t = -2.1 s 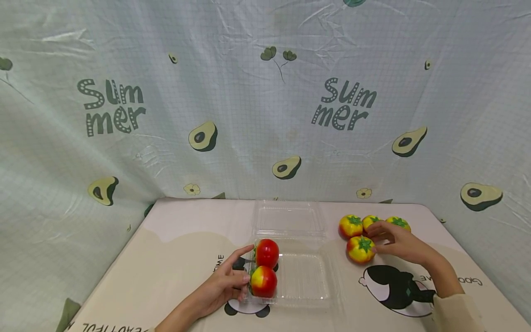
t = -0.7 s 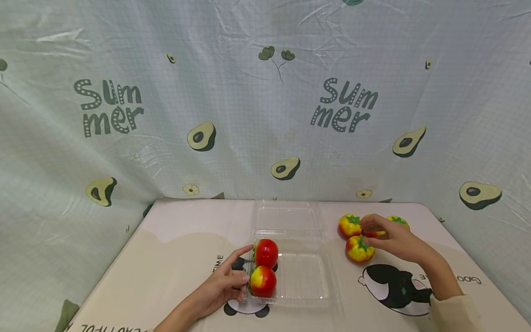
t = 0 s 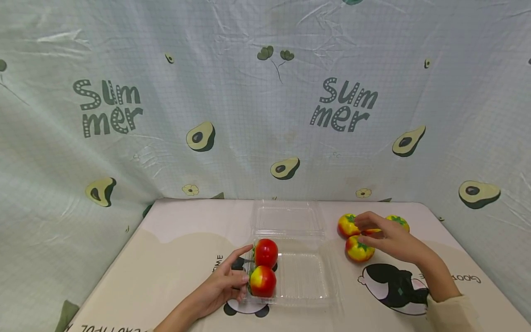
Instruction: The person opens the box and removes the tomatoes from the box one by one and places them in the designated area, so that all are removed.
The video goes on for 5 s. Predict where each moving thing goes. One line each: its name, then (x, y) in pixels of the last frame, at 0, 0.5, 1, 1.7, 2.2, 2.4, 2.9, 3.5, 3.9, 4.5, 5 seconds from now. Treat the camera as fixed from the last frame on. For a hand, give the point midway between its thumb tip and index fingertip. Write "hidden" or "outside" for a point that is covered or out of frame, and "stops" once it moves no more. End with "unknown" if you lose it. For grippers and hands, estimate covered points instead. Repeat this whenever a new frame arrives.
right hand: (352, 230) (342, 232) (326, 236) (293, 239) (276, 241) (271, 243) (262, 247) (260, 251) stops

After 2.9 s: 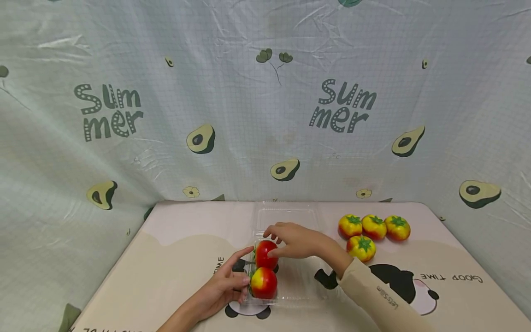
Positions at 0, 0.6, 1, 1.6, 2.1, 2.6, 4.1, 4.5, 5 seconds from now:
red and yellow tomato: (266, 254) (266, 254) (267, 254) (267, 254) (266, 254) (267, 252) (272, 240) (278, 238) (286, 234)
right hand: (263, 249) (260, 253) (262, 254) (261, 254) (260, 255) (261, 253) (268, 241) (273, 238) (281, 232)

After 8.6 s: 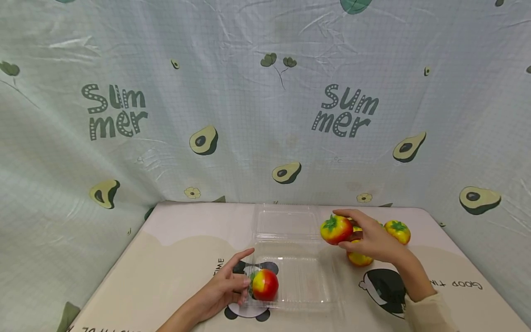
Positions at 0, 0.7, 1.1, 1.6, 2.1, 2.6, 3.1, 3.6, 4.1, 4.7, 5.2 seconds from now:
red and yellow tomato: (337, 230) (342, 230) (346, 230) (352, 230) (361, 230) (371, 231) (380, 234) (388, 238) (391, 240) (392, 244) (391, 247)
right hand: (332, 228) (339, 230) (342, 229) (347, 230) (355, 228) (364, 230) (375, 233) (382, 236) (387, 240) (389, 244) (388, 247)

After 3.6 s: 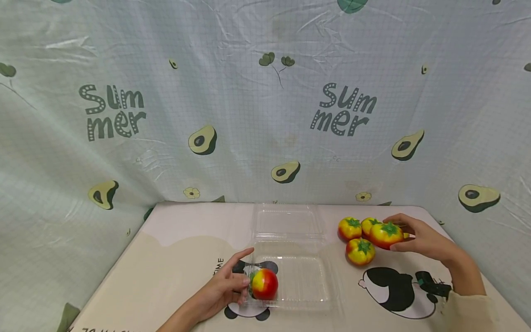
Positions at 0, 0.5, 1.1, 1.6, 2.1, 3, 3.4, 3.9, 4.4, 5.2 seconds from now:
red and yellow tomato: (387, 236) (390, 238) (391, 242) (390, 245) (389, 247) (388, 250) stops
right hand: (382, 235) (386, 239) (388, 242) (387, 245) stops

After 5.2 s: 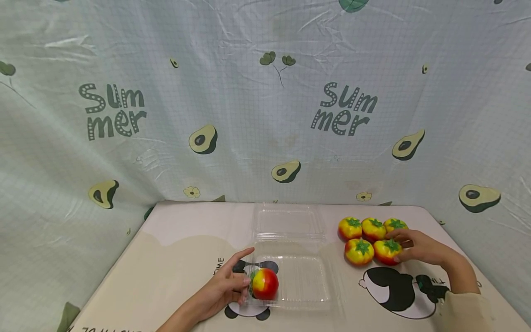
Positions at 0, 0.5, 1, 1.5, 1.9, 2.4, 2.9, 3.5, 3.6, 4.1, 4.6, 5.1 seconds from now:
right hand: (387, 248) (389, 243) (380, 232) (360, 226) (340, 228) (311, 241) (279, 259) (263, 276) (261, 279) (258, 280) stops

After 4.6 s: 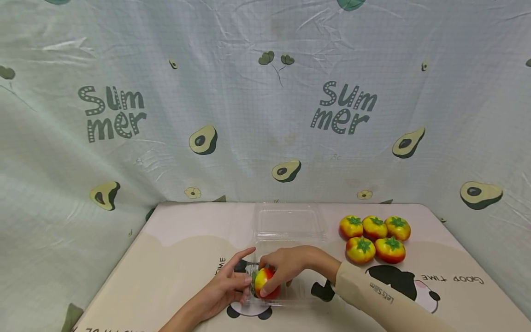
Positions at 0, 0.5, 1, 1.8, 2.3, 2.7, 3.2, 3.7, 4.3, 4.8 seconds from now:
red and yellow tomato: (267, 283) (269, 280) (276, 272) (291, 261) (304, 256) (316, 250) (328, 247) (342, 242) (361, 233) (376, 229)
right hand: (258, 283) (259, 281) (266, 272) (284, 262) (296, 254) (309, 249) (323, 246) (338, 240) (357, 231) (373, 225)

